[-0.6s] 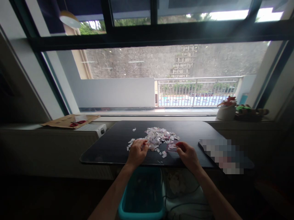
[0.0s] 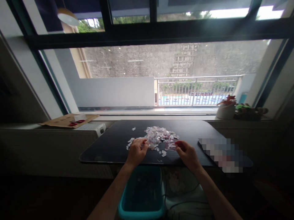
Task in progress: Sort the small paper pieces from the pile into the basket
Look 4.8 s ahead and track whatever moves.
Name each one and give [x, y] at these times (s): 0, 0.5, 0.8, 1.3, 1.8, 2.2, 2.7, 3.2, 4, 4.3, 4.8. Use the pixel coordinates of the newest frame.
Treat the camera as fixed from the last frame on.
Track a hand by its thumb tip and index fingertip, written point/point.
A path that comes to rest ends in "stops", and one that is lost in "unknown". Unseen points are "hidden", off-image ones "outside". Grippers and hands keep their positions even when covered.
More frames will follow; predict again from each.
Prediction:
pink transparent protractor: [172, 145] [172, 149] [173, 148] [168, 148] [167, 148] [165, 148] [173, 146] [161, 155] [176, 153] [176, 151] [178, 152]
small bunch of white paper scraps: [164, 153] [165, 155] [166, 156] [166, 156] [166, 156] [166, 156] [166, 156] [166, 156] [166, 156] [166, 156] [171, 158]
right hand: [177, 147]/[174, 144] [178, 149]/[175, 147] [179, 148]/[176, 146] [173, 149]/[171, 147] [173, 149]/[170, 146] [170, 150]/[168, 147] [178, 148]/[176, 146] [166, 156]/[163, 153] [181, 154]/[179, 152] [181, 153]/[179, 151] [184, 153]/[181, 151]

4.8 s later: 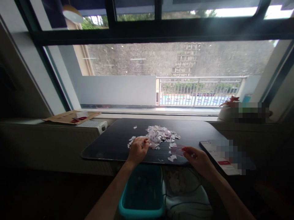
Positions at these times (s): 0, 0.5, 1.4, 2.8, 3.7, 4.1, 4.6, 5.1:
pink transparent protractor: [179, 152] [176, 150] [169, 152] [175, 154] [172, 156] [171, 158] [167, 151] [161, 159]
right hand: [185, 153]/[182, 151] [181, 150]/[179, 148] [174, 151]/[171, 150] [181, 154]/[178, 153] [176, 155]/[175, 154] [176, 156]/[174, 156] [174, 152]/[169, 150] [168, 159]/[163, 158]

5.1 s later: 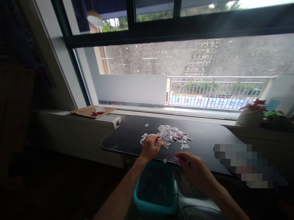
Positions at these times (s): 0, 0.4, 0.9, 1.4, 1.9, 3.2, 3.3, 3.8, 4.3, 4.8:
pink transparent protractor: [173, 158] [183, 152] [189, 146] [190, 148] [195, 156] [184, 146] [182, 147] [184, 148] [181, 151] [182, 148]
white paper scrap: hidden [185, 146] [180, 149] [180, 149] [187, 161] hidden hidden hidden hidden hidden
right hand: [181, 159]/[175, 158] [191, 154]/[187, 151] [197, 146]/[192, 143] [199, 149]/[193, 146] [203, 156]/[198, 152] [190, 147]/[186, 144] [190, 147]/[185, 144] [191, 149]/[186, 146] [188, 151]/[184, 147] [188, 149]/[184, 145]

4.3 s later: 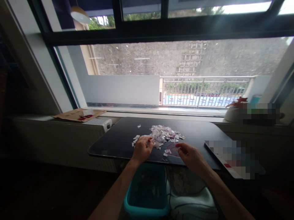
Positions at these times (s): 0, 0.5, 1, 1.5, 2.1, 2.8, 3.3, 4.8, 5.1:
pink transparent protractor: [173, 150] [174, 148] [174, 150] [170, 151] [176, 153] [173, 152] [179, 155] [170, 159] [176, 163]
right hand: [180, 150]/[176, 147] [180, 148]/[176, 145] [180, 149]/[176, 146] [175, 151]/[171, 148] [183, 153]/[178, 149] [178, 151]/[174, 149] [184, 154]/[180, 151] [177, 160]/[174, 155] [182, 165]/[180, 159]

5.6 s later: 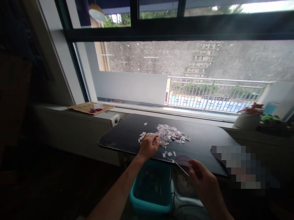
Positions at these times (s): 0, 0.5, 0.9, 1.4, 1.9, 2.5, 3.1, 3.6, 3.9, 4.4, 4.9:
pink transparent protractor: [183, 164] [184, 162] [182, 159] [184, 159] [179, 158] [180, 158] [181, 152] [174, 154] [174, 151] [174, 153] [171, 157]
right hand: [191, 167]/[189, 161] [192, 165]/[189, 159] [189, 161]/[186, 157] [190, 158]/[187, 156] [186, 158]/[182, 155] [185, 160]/[183, 155] [187, 155]/[185, 150] [180, 154]/[177, 150] [181, 154]/[178, 149] [181, 154]/[178, 150] [178, 157]/[174, 154]

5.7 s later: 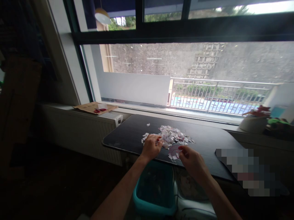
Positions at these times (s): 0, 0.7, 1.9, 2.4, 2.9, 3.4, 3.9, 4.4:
pink transparent protractor: [175, 150] [172, 154] [183, 156] [188, 165] [188, 166] [193, 139] [188, 146] [193, 148]
small bunch of white paper scraps: [174, 157] [173, 158] [176, 160] [188, 166] hidden hidden hidden hidden
small bunch of white paper scraps: hidden hidden hidden hidden hidden [188, 139] [179, 152] [178, 151]
right hand: [183, 153]/[180, 149] [178, 155]/[175, 150] [184, 156]/[180, 156] [196, 163]/[192, 163] [197, 166]/[191, 165] [197, 139]/[193, 137] [194, 147]/[191, 143] [198, 149]/[195, 144]

